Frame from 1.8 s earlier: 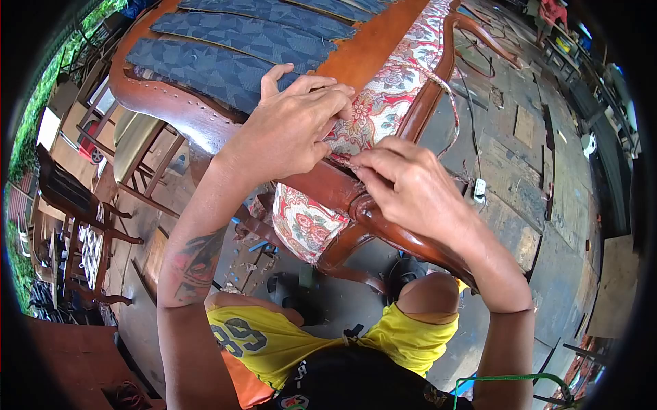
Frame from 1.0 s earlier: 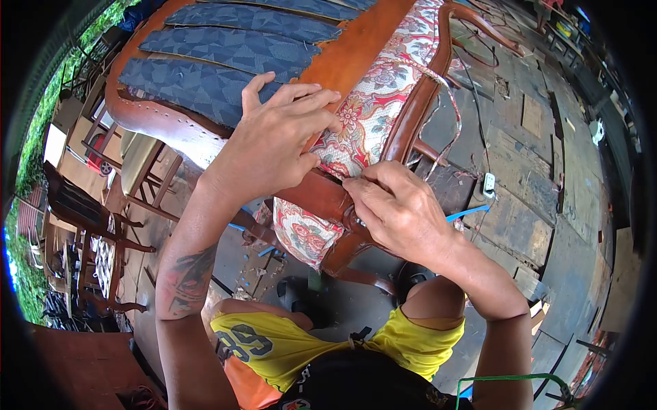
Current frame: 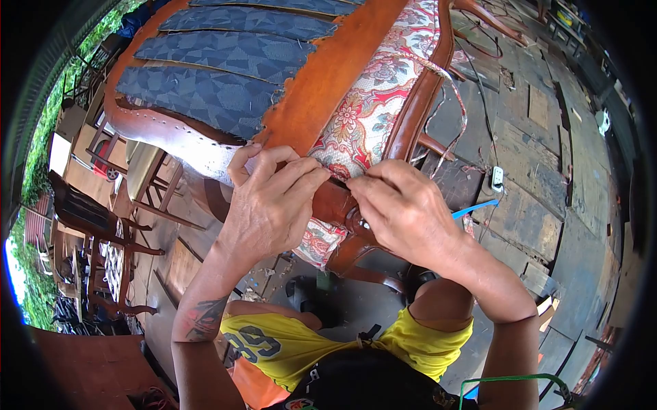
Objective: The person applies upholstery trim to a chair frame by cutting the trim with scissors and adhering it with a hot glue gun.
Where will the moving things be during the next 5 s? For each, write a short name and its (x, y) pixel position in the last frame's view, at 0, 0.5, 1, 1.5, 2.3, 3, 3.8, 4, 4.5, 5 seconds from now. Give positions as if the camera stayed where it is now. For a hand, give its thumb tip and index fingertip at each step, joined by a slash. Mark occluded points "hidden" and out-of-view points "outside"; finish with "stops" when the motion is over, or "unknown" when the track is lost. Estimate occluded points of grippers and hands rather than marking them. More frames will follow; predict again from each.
left hand: (303, 193)/(321, 172) (301, 196)/(318, 175) (305, 201)/(325, 180) (316, 204)/(330, 182) (317, 211)/(338, 184) (303, 184)/(310, 170) (296, 184)/(313, 170) (297, 185)/(312, 174) (303, 192)/(318, 179) (312, 195)/(326, 180)
right hand: (367, 199)/(360, 184) (362, 191)/(359, 181) (369, 199)/(363, 184) (370, 205)/(363, 186) (373, 209)/(359, 186) (376, 209)/(357, 184) stops

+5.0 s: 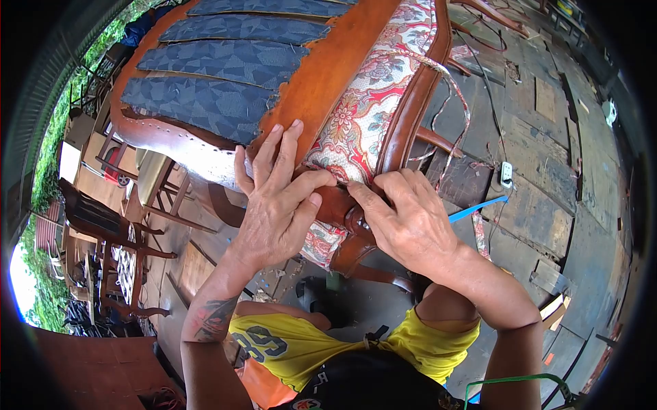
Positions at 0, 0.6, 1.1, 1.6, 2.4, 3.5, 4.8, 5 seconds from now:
left hand: (309, 196)/(324, 181) (304, 182)/(313, 174) (303, 182)/(309, 174) (315, 190)/(320, 182) (191, 255)/(192, 248) (311, 217)/(312, 206) stops
right hand: (377, 212)/(359, 184) (376, 214)/(360, 186) (375, 214)/(360, 187) (377, 211)/(363, 184) (374, 210)/(372, 190) (389, 212)/(390, 198) (391, 215)/(390, 205) (392, 214)/(392, 204)

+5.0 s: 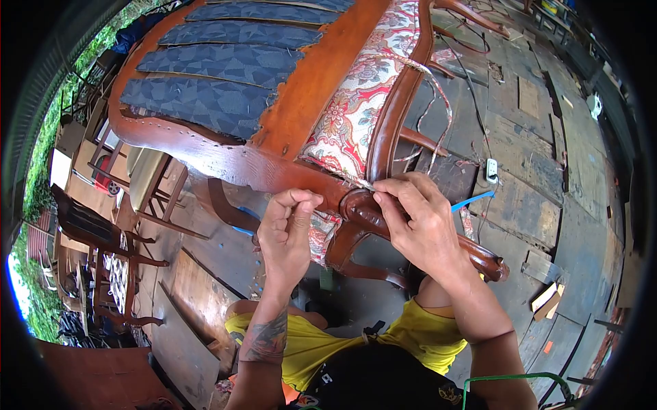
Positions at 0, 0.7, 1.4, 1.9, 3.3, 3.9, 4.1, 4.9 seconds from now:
floral fabric trim cord: (449, 109) (456, 112) (454, 111) (454, 114) (454, 115) (451, 112) (443, 112) (385, 172)
left hand: (307, 202)/(308, 195) (325, 187)/(326, 176) (331, 200)/(338, 189) (344, 190)/(340, 184) (334, 194)/(336, 184) (338, 197)/(340, 182) (327, 204)/(327, 191) (243, 298)/(253, 295)
right hand: (384, 197)/(383, 186) (387, 192)/(385, 182) (388, 189)/(387, 177) (390, 189)/(389, 178) (390, 192)/(389, 180) (391, 193)/(389, 179) (391, 191)/(389, 179) (397, 190)/(394, 172)

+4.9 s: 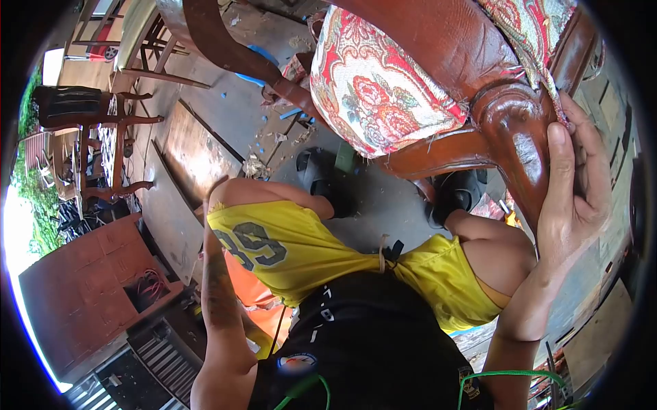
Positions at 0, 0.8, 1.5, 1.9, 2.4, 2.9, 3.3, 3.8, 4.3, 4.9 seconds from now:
floral fabric trim cord: (549, 87) (582, 89) hidden hidden hidden hidden hidden (492, 69) (583, 62) (594, 67)
left hand: (237, 175)/(252, 169) (250, 173)/(256, 168) (318, 185)/(315, 180) (265, 203)/(279, 185) (312, 215)/(307, 200) (349, 239)/(354, 220) (323, 220)/(300, 210) (407, 341)/(414, 333) (424, 232)/(443, 223) (470, 96)/(503, 72)
right hand: (558, 128)/(559, 98) (529, 146)/(543, 127) (492, 100)/(511, 89) (552, 106)/(561, 82) (526, 135)/(536, 107) (562, 121)/(570, 96) (559, 120)/(567, 96) (575, 134)/(574, 109) (572, 137)/(561, 115) (586, 121)/(585, 103)

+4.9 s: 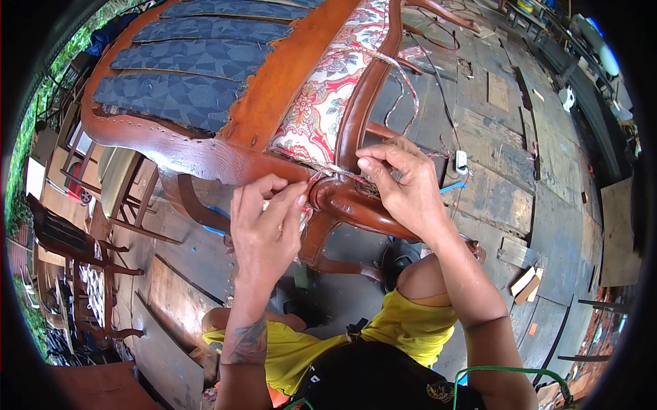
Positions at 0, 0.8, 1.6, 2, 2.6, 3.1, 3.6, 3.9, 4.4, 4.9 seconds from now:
floral fabric trim cord: (416, 99) (415, 101) (414, 102) (416, 102) (416, 102) (406, 133) stops
yellow hot glue gun: hidden hidden hidden hidden hidden (469, 242) (464, 255) (463, 254) (468, 258) (534, 215)
left hand: (297, 200)/(300, 183) (316, 191)/(318, 176) (307, 174)/(309, 158) (302, 179)/(301, 167) (289, 221)/(282, 213) (310, 220)/(305, 206) (291, 224)/(287, 209) (285, 220)/(285, 204) (298, 222)/(296, 217) (303, 220)/(304, 209)
right hand: (366, 162)/(364, 153) (358, 176)/(358, 168) (353, 177)/(355, 171) (353, 178)/(353, 173) (350, 180)/(350, 168) (501, 208)/(498, 210) (453, 262)/(452, 266) (460, 254)/(466, 259) (456, 257)/(460, 262) (526, 221)/(518, 220)

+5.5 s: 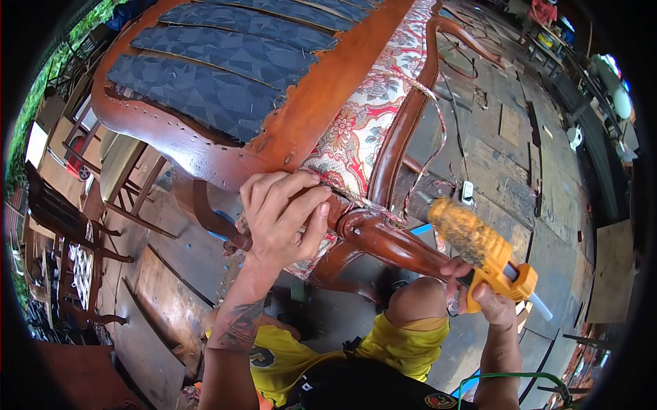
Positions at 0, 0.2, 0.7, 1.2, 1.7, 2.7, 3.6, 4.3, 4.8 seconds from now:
floral fabric trim cord: (442, 125) (442, 125) (440, 130) (443, 142) (443, 130) (442, 115) (442, 110) stops
yellow hot glue gun: (483, 251) (459, 256) (433, 269) (424, 277) (434, 260) (432, 243) (428, 237) stops
left hand: (318, 201)/(322, 190) (323, 198)/(331, 187) (339, 199)/(343, 189) (362, 200)/(360, 192) (355, 189)/(351, 183) (356, 189)/(357, 184) stops
right hand: (484, 292)/(460, 266) (448, 295)/(435, 269) (418, 303)/(417, 285) (426, 316)/(428, 295) (423, 291)/(413, 280) (410, 275)/(414, 270) (406, 266)/(409, 269) stops

